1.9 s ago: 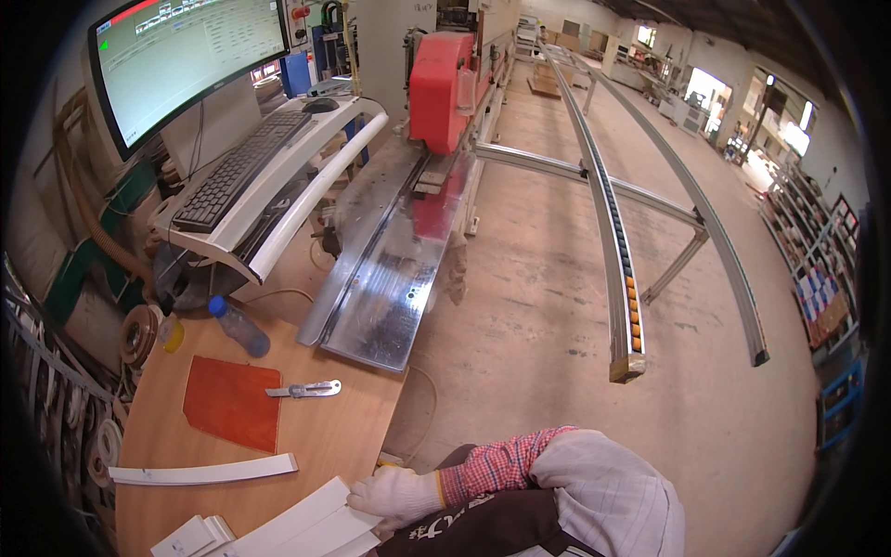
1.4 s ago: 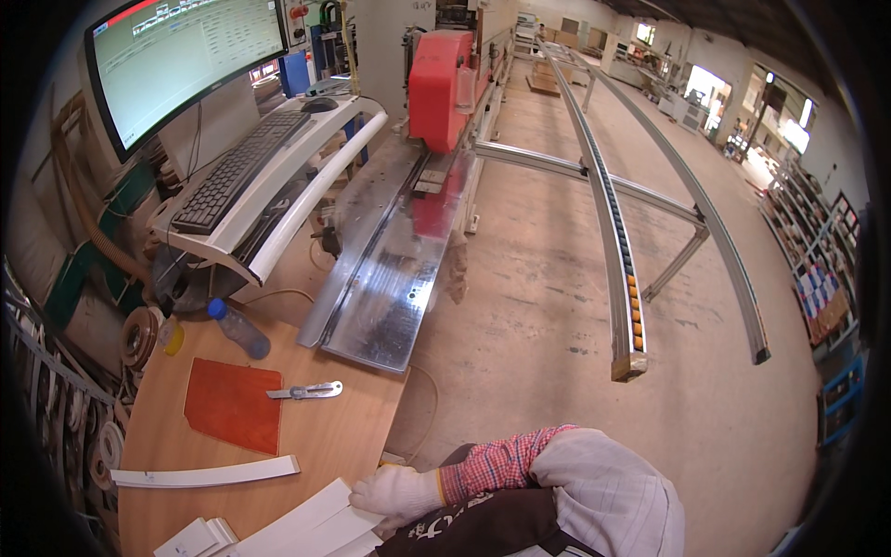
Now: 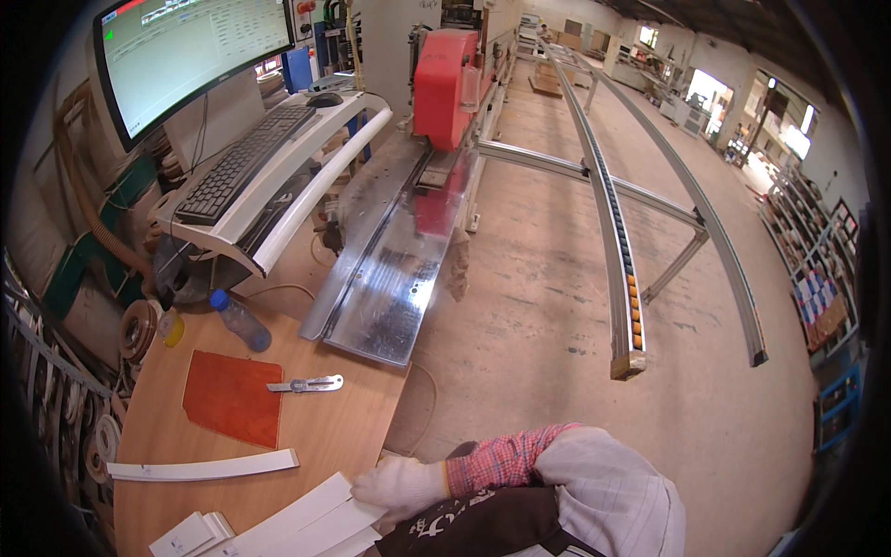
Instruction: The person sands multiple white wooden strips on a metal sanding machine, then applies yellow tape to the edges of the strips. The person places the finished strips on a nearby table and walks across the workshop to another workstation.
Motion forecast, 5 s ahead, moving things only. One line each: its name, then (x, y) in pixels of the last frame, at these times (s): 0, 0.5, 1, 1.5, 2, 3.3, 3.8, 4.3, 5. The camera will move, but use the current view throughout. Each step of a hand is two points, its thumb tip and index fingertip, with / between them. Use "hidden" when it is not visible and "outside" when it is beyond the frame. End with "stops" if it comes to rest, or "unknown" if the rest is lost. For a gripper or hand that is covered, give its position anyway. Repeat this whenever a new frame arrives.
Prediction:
long white wooden strip: (312, 535) (335, 467) (381, 307) (370, 276) (373, 269) (403, 213) (417, 174) (421, 175) hidden
left hand: outside (262, 550)/(262, 529) (337, 390)/(344, 385) (339, 442)/(325, 447) (365, 371)/(334, 367) (409, 245)/(380, 226) (417, 170)/(395, 174) (421, 212)/(397, 191) (389, 233)/(356, 230)
right hand: (388, 523)/(369, 496) (438, 353)/(417, 330) (408, 275)/(411, 291) (397, 243)/(404, 252) (395, 256)/(399, 266) (433, 189)/(437, 194) (434, 226)/(433, 238) (432, 185)/(432, 191) (466, 234)/(463, 244)

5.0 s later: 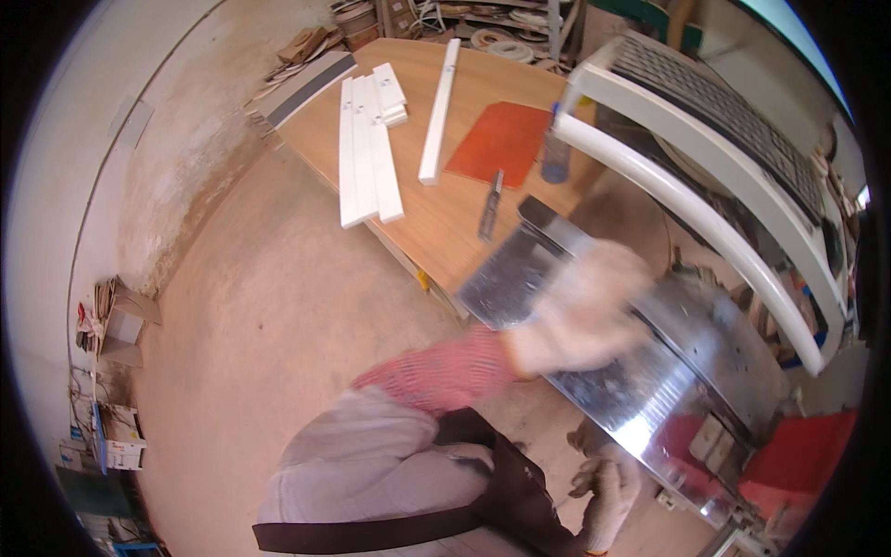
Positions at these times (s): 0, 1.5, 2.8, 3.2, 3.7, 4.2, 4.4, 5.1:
long white wooden strip: (347, 153) (400, 190) (571, 291) (569, 292) (570, 289) (569, 288) (569, 288) (564, 282)
left hand: (636, 334)/(644, 281) (317, 202)/(342, 203) (426, 174)/(429, 188) (424, 175)/(429, 189) (421, 177)/(427, 189) (423, 178)/(426, 191) (422, 177)/(425, 191) (439, 190)/(426, 161)
right hand: (612, 460)/(604, 452) (492, 350)/(514, 297) (647, 416)/(647, 414) (644, 376)/(634, 374) (656, 370)/(642, 369) stops

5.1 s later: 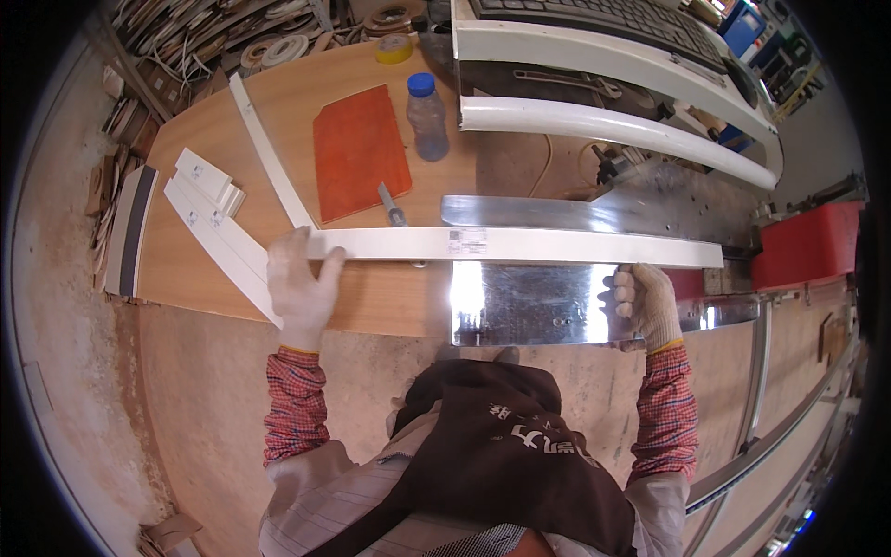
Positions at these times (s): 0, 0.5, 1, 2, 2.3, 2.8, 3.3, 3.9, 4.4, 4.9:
long white wooden strip: (515, 245) (573, 246) (554, 250) (541, 248) (569, 256) (566, 253) (586, 282) (540, 285) stops
silver utility knife: (391, 207) (391, 207) (373, 202) (345, 194) (454, 254) (673, 386) (725, 287) (693, 310) (675, 304) (672, 302)
left hand: (341, 252)/(305, 231) (531, 271)/(544, 224) (540, 269)/(539, 221) (404, 330)/(393, 299) (452, 339)/(464, 306) (628, 267)/(639, 227) (574, 301)/(591, 268) (643, 306)/(633, 291) (653, 300)/(636, 287) (653, 303)/(638, 292)
right hand: (638, 258)/(626, 269) (623, 266)/(614, 272) (624, 270)/(614, 278) (366, 219)/(364, 211) (348, 258)/(357, 239) (672, 366)/(657, 367) (700, 296)/(691, 291) (680, 313)/(685, 308) (675, 323)/(680, 322) (670, 327)/(678, 322)

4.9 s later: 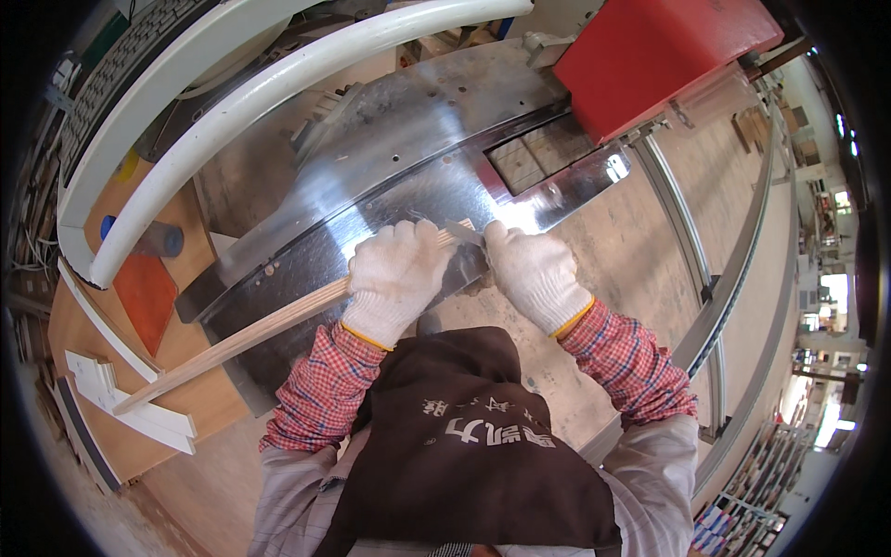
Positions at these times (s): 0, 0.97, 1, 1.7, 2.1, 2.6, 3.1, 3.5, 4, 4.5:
long white wooden strip: (295, 312) (298, 309) (298, 308) (301, 305) (299, 307) (298, 307) (304, 300) (312, 286) (334, 253) (336, 249)
silver utility knife: (469, 235) (484, 246) (485, 247) (477, 246) (479, 246) (494, 218) (375, 114) (362, 123) (421, 93) (421, 93)
left hand: (451, 247)/(421, 248) (459, 259)/(433, 256) (458, 259)/(433, 256) (459, 255)/(433, 255) (460, 255)/(435, 252) (464, 253)/(438, 255) (487, 229)/(466, 210) (450, 248)/(446, 204) (232, 295)/(201, 274) (140, 378)/(142, 395)
right hand: (498, 255)/(507, 244) (511, 259)/(519, 253) (510, 260)/(517, 253) (506, 256)/(514, 248) (510, 255)/(516, 248) (516, 231)/(522, 226) (383, 127)/(390, 105) (382, 128)/(378, 101) (432, 258)/(422, 271) (384, 241)/(375, 255)

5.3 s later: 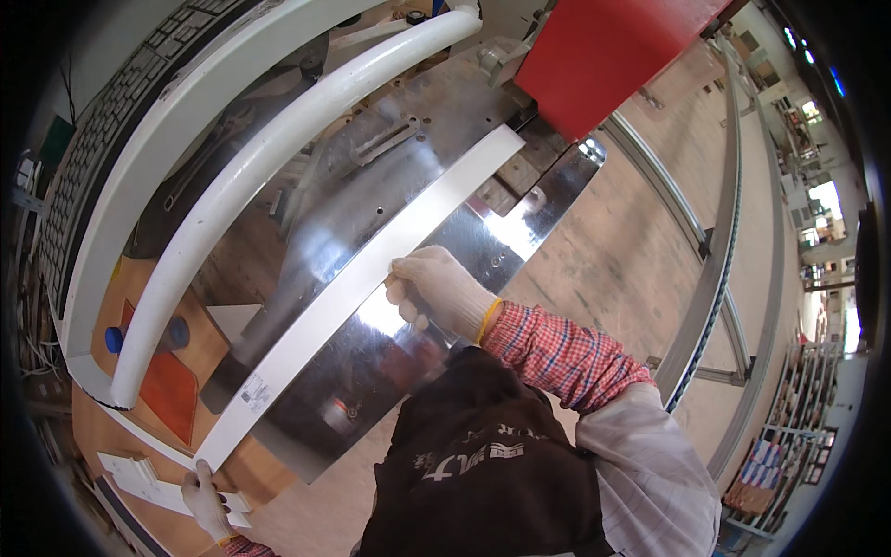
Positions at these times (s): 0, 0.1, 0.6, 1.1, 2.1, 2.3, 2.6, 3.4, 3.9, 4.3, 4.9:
long white wooden strip: (355, 283) (358, 280) (397, 245) (438, 206) hidden hidden hidden hidden hidden hidden hidden
long white wooden strip: (156, 497) (156, 497) (156, 497) (156, 497) (156, 497) (156, 497) (186, 494) (244, 527) (276, 502) (324, 450) (379, 344)
left hand: (196, 461)/(207, 484) (202, 460)/(209, 484) (260, 433)/(237, 439) (331, 344)/(305, 361) (522, 205)/(474, 210) (231, 469)/(216, 468) (245, 500)/(267, 498) (315, 529)/(328, 516) (235, 519)/(228, 504) (274, 497)/(273, 466) (227, 499)/(215, 494)
right hand: (397, 265)/(394, 288) (401, 258)/(399, 283) (486, 177)/(485, 200) (466, 227)/(457, 241) (485, 284)/(486, 298) (442, 396)/(437, 398) (369, 470)/(370, 462) (332, 511)/(341, 508) (389, 485)/(377, 478) (524, 294)/(497, 307) (554, 203)/(535, 212)

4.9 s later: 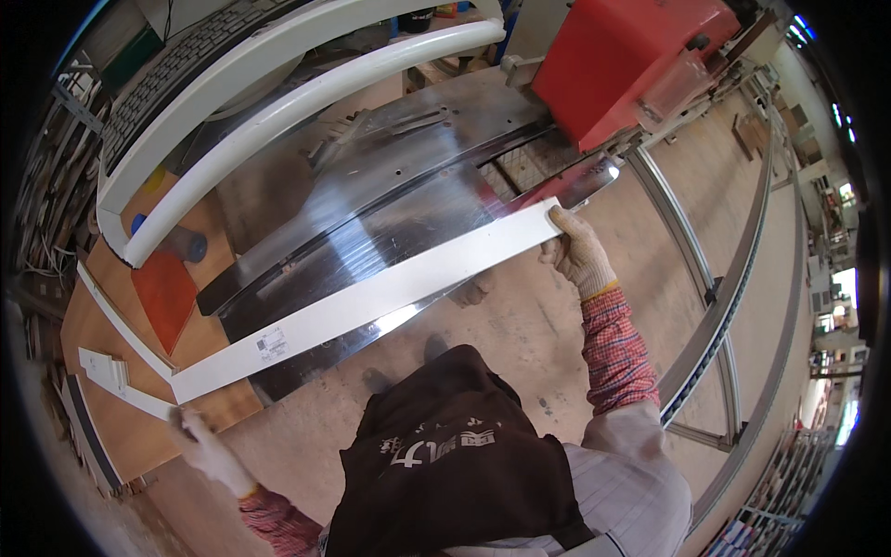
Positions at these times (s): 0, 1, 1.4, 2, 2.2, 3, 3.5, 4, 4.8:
long white wooden strip: (370, 298) (351, 257) (352, 251) (364, 253) (382, 238) (424, 206) (468, 177) (517, 148) hidden
left hand: (185, 408)/(176, 405) (173, 386)/(187, 398) (177, 369)/(163, 376) (306, 311)/(286, 275) (330, 295)/(307, 261) (485, 199)/(471, 163) (427, 231)/(411, 182) (511, 176)/(491, 144) (194, 401)/(174, 419)
right hand: (558, 207)/(539, 214) (401, 235)/(394, 249) (398, 233)/(391, 246) (419, 230)/(410, 251) (443, 221)/(437, 241) (511, 213)/(497, 228) (499, 185)/(491, 196) (575, 191)/(562, 191) (356, 396)/(350, 392)

